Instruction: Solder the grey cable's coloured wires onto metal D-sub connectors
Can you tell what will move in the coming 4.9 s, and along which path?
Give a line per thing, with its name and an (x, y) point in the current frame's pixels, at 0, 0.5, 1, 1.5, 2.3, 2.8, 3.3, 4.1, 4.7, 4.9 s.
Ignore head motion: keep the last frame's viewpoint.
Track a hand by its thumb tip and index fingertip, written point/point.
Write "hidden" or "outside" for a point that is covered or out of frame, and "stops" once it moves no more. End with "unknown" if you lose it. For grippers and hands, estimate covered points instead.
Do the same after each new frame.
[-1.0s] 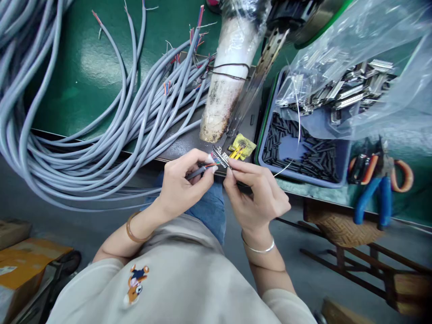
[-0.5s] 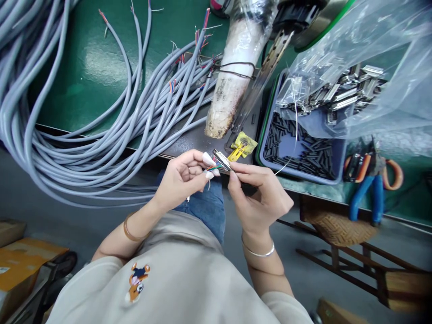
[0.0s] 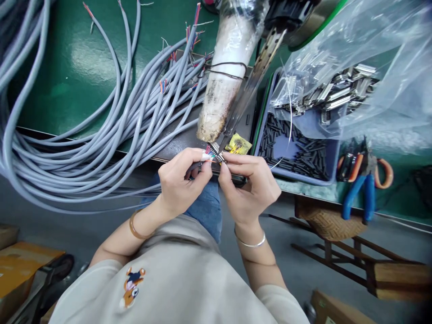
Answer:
grey cable with metal D-sub connector: (213, 156) (212, 155) (213, 160) (206, 178) (214, 154) (211, 153) stops
left hand: (206, 162)/(209, 161) (208, 160)/(210, 161) (208, 170)/(210, 166) (195, 187)/(190, 185) (211, 160)/(208, 164) (210, 161)/(206, 165) (207, 162)/(206, 165) (208, 162)/(210, 167) stops
right hand: (221, 164)/(224, 172) (219, 165)/(224, 173) (224, 170)/(226, 174) (240, 196)/(245, 188) (223, 168)/(225, 177) (220, 168)/(223, 177) (221, 168)/(223, 176) (222, 165)/(224, 172) (222, 162)/(222, 166) (220, 162)/(221, 167)

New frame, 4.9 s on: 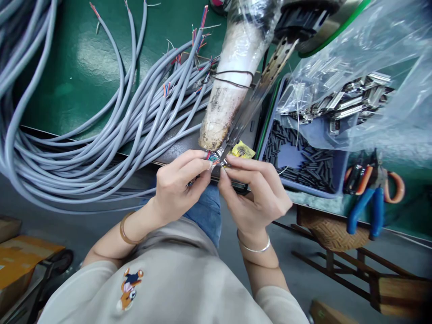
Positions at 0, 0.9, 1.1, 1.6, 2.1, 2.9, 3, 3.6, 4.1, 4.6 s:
grey cable with metal D-sub connector: (215, 158) (235, 202) (221, 198) (205, 198) (213, 194) (210, 179) (213, 171) (218, 160) stops
thin silver solder wire: (285, 169) (292, 171) (287, 184) (273, 202) (279, 209) (271, 186) (276, 181) (282, 170) (279, 171) (284, 157)
left hand: (209, 168)/(213, 174) (219, 217)/(227, 212) (215, 214)/(211, 207) (206, 221)/(200, 209) (211, 215)/(211, 209) (208, 190)/(201, 191) (207, 180)/(205, 184) (214, 169)/(210, 173) (212, 172)/(212, 176) (209, 169)/(212, 179)
right hand: (223, 171)/(223, 176) (244, 191)/(249, 197) (231, 190)/(236, 196) (220, 205)/(211, 194) (215, 209)/(214, 212) (220, 193)/(220, 199) (221, 187)/(223, 193) (225, 174)/(227, 180) (224, 175)/(227, 182) (223, 172)/(226, 177)

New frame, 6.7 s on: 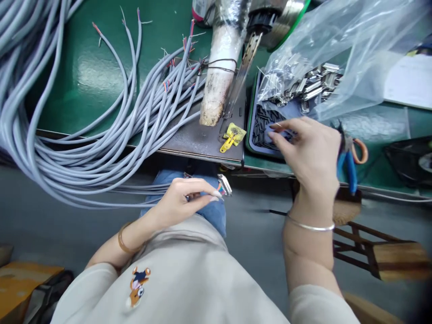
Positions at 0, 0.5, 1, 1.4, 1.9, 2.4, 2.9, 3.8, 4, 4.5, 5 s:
grey cable with metal D-sub connector: (223, 186) (217, 173) (220, 171) (219, 170) (217, 164) (218, 165) (219, 165) (212, 155) (213, 154) (214, 140) (217, 133)
thin silver solder wire: (310, 122) (302, 118) (259, 145) (261, 145) (255, 152) (257, 153) (265, 148) (266, 143) (260, 139) (262, 130) (263, 123)
small black heat-shrink sleeve: hidden hidden (235, 173) (232, 172) (217, 181) (218, 177) hidden hidden hidden hidden hidden
left hand: (216, 198)/(221, 199) (228, 181)/(216, 179) (223, 180)/(222, 181) (220, 180)/(221, 181) (212, 183)/(214, 176) (214, 182)/(215, 177) (220, 181)/(221, 182) (215, 167)/(207, 168) (215, 166)/(208, 167) (210, 151)/(207, 153) (215, 143)/(210, 147)
right hand: (264, 132)/(270, 131) (298, 134)/(304, 134) (242, 171)/(240, 177) (239, 171)/(238, 178) (220, 181)/(223, 185) (219, 178)/(221, 180) (229, 167)/(224, 161) (268, 170)/(294, 157) (233, 166)/(236, 163) (225, 156)/(229, 157) (228, 149)/(229, 150)

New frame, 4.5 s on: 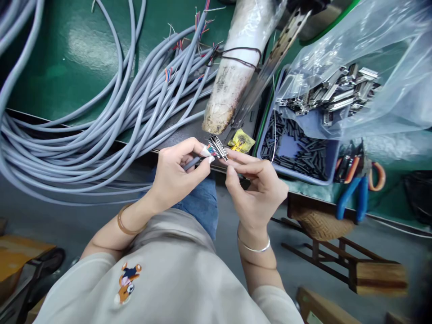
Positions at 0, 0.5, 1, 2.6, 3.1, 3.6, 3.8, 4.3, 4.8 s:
grey cable with metal D-sub connector: (215, 150) (219, 143) (221, 139) (217, 154) (175, 193) (161, 206) hidden hidden hidden
grey cable with coloured wire ends: (167, 77) (167, 77) (167, 77) (167, 77) (167, 77) (160, 82) (208, 191) (206, 184) (208, 181)
thin silver solder wire: (275, 147) (278, 138) (278, 133) (275, 143) (286, 163) (300, 188) (275, 175) (257, 178) (255, 168)
left hand: (209, 161)/(205, 163) (216, 153)/(209, 157) (220, 149)/(211, 153) (213, 165)/(214, 168) (195, 192)/(195, 192) (169, 116)/(156, 118) (205, 214)/(199, 192) (213, 198)/(203, 186) (208, 188)/(207, 189)
right hand: (225, 169)/(229, 173) (230, 161)/(231, 164) (231, 155)/(226, 153) (225, 167)/(225, 173) unknown

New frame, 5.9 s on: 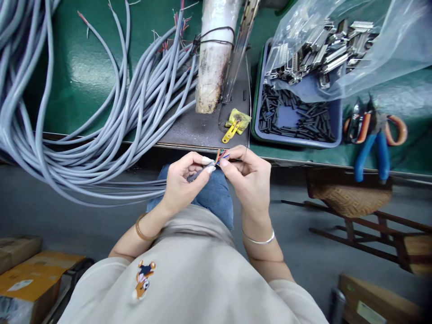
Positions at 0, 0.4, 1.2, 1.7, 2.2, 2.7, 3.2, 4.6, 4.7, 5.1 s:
grey cable with coloured wire ends: (213, 164) (215, 167) (216, 168) (217, 170) (214, 168) (211, 167) (211, 167) (216, 174) (252, 208) (211, 172)
thin silver solder wire: (249, 133) (250, 135) (252, 138) (255, 142) (249, 135) (248, 134) (249, 133) (342, 153) hidden hidden
left hand: (216, 168)/(210, 166) (218, 171)/(211, 169) (222, 179)/(212, 172) (216, 176)/(214, 176) (215, 172)/(211, 170) (226, 173)/(212, 172) (225, 173)/(212, 171) (221, 174)/(218, 178) (246, 201)/(256, 212) (224, 178)/(211, 179)
right hand: (220, 161)/(220, 166) (221, 163)/(220, 166) (223, 167)/(221, 172) (225, 168)/(223, 171) (223, 167)/(222, 170) (220, 165)/(219, 170) (221, 164)/(222, 172) (312, 231)/(254, 198) unknown

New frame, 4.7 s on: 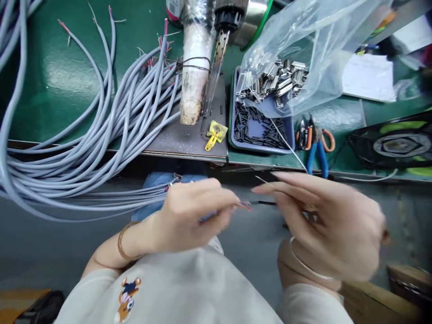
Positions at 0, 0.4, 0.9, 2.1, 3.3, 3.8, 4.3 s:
grey cable with coloured wire ends: (233, 206) (197, 177) (184, 172) (191, 163) (195, 153) (192, 145) (191, 139)
metal D-sub connector: hidden hidden hidden (208, 161) (206, 153) (207, 145) (208, 140)
thin silver solder wire: hidden hidden hidden (231, 136) (229, 130) (226, 127) (226, 124)
left hand: (228, 202)/(236, 210) (209, 182)/(197, 184) (192, 172)/(181, 173) (201, 163)/(190, 166) (207, 152)/(195, 159) (205, 144)/(193, 152) (207, 135)/(192, 146)

